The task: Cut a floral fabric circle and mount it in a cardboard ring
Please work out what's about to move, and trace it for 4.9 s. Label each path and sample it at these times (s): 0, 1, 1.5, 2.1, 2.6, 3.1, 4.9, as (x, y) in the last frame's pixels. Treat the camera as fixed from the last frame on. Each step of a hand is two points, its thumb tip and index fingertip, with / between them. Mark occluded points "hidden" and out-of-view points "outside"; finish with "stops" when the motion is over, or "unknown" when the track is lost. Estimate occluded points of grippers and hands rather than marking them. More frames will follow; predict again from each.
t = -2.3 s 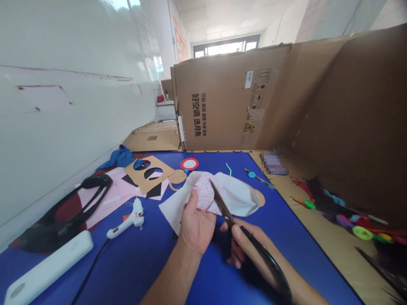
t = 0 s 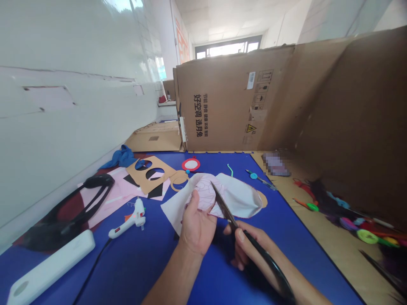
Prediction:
left hand: (198, 188)/(204, 180) (198, 189)/(206, 179) (199, 188)/(206, 180) (200, 187)/(206, 181) (202, 188)/(199, 186) (209, 193)/(204, 189) (217, 200)/(208, 185)
right hand: (233, 229)/(225, 238) (234, 228)/(227, 241) (232, 228)/(227, 241) (230, 228)/(226, 238) (228, 231)/(223, 244) (228, 234)/(224, 246) (236, 229)/(228, 242)

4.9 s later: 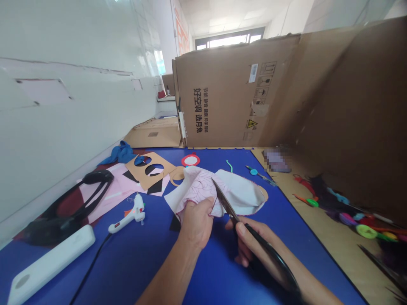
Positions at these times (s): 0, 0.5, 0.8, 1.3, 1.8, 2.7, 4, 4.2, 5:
large black-handled scissors: (237, 221) (237, 221) (237, 221) (238, 221) (241, 222) (242, 222) (244, 222) stops
left hand: (217, 196)/(208, 180) (218, 196)/(208, 179) (218, 196)/(208, 180) (216, 201)/(208, 179) (217, 203)/(209, 176) (218, 204)/(211, 175) (218, 208)/(212, 174) (219, 209)/(213, 175) (219, 210)/(215, 175)
right hand: (235, 224)/(228, 236) (232, 225)/(232, 241) (233, 224)/(232, 243) (234, 225)/(236, 240) (237, 224)/(234, 237) (237, 226)/(237, 240) (241, 225)/(234, 237) (240, 224)/(238, 238) (238, 227)/(243, 241)

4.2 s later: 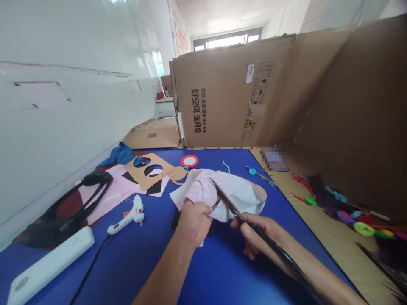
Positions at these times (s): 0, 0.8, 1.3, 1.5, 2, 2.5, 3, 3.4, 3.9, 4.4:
left hand: (216, 208)/(210, 175) (216, 210)/(213, 175) (215, 210)/(211, 176) (214, 211)/(212, 177) (216, 211)/(212, 175) (217, 213)/(212, 176) (217, 212)/(211, 176) (216, 197)/(207, 180) (214, 192)/(203, 177) (217, 193)/(204, 176)
right hand: (237, 223)/(235, 237) (235, 226)/(241, 240) (236, 228)/(242, 241) (236, 228)/(244, 242) (239, 228)/(244, 242) (238, 228)/(243, 241) (237, 229)/(244, 242) (234, 226)/(240, 239) (231, 234)/(240, 243) (234, 230)/(242, 245)

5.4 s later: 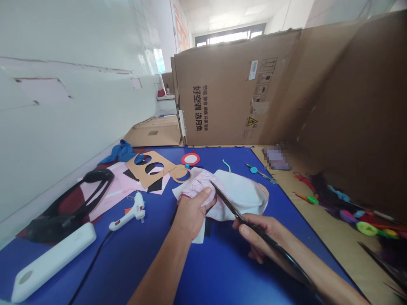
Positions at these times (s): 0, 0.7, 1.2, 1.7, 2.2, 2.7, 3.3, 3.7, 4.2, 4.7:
large black-handled scissors: (244, 222) (243, 212) (233, 220) (237, 214) (231, 227) (229, 229) (229, 230) (230, 231) stops
pale pink floral fabric: (214, 190) (220, 181) (221, 188) (224, 182) (216, 188) (214, 189) stops
left hand: (214, 187)/(205, 175) (204, 160)/(201, 164) (195, 177)/(203, 180) (212, 154)/(207, 152) (186, 178)/(185, 175) (196, 190)/(195, 188) (197, 190)/(191, 181) (199, 192)/(191, 180) (199, 192)/(192, 182) (200, 193)/(194, 182)
right hand: (234, 228)/(241, 241) (237, 214)/(234, 228) (228, 224)/(230, 239) (233, 219)/(233, 234) (225, 230)/(232, 250) (222, 234)/(224, 248) (222, 235)/(227, 252) (223, 233)/(228, 252) (225, 231)/(223, 246) (228, 229)/(222, 240)

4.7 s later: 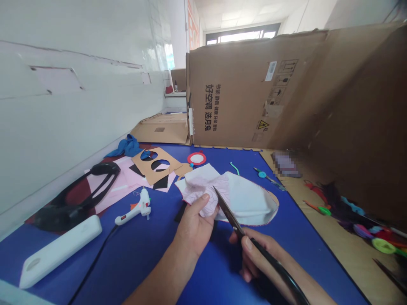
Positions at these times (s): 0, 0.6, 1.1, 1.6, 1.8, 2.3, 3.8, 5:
right hand: (239, 234)/(228, 244) (237, 234)/(228, 244) (235, 235)/(230, 248) (235, 235)/(232, 249) (235, 235)/(233, 249) (238, 238)/(237, 251) (236, 238)/(236, 252) (239, 240)/(235, 248)

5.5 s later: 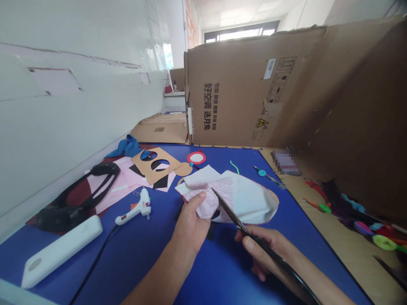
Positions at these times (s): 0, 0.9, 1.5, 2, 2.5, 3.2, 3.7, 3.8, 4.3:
left hand: (207, 191)/(201, 180) (198, 187)/(199, 180) (208, 192)/(199, 180) (206, 191)/(195, 178) (206, 191)/(195, 178) (210, 193)/(199, 178) stops
right hand: (238, 238)/(239, 250) (238, 238)/(241, 250) (240, 232)/(238, 247) (241, 234)/(240, 248) (240, 233)/(242, 250) (245, 232)/(235, 243) stops

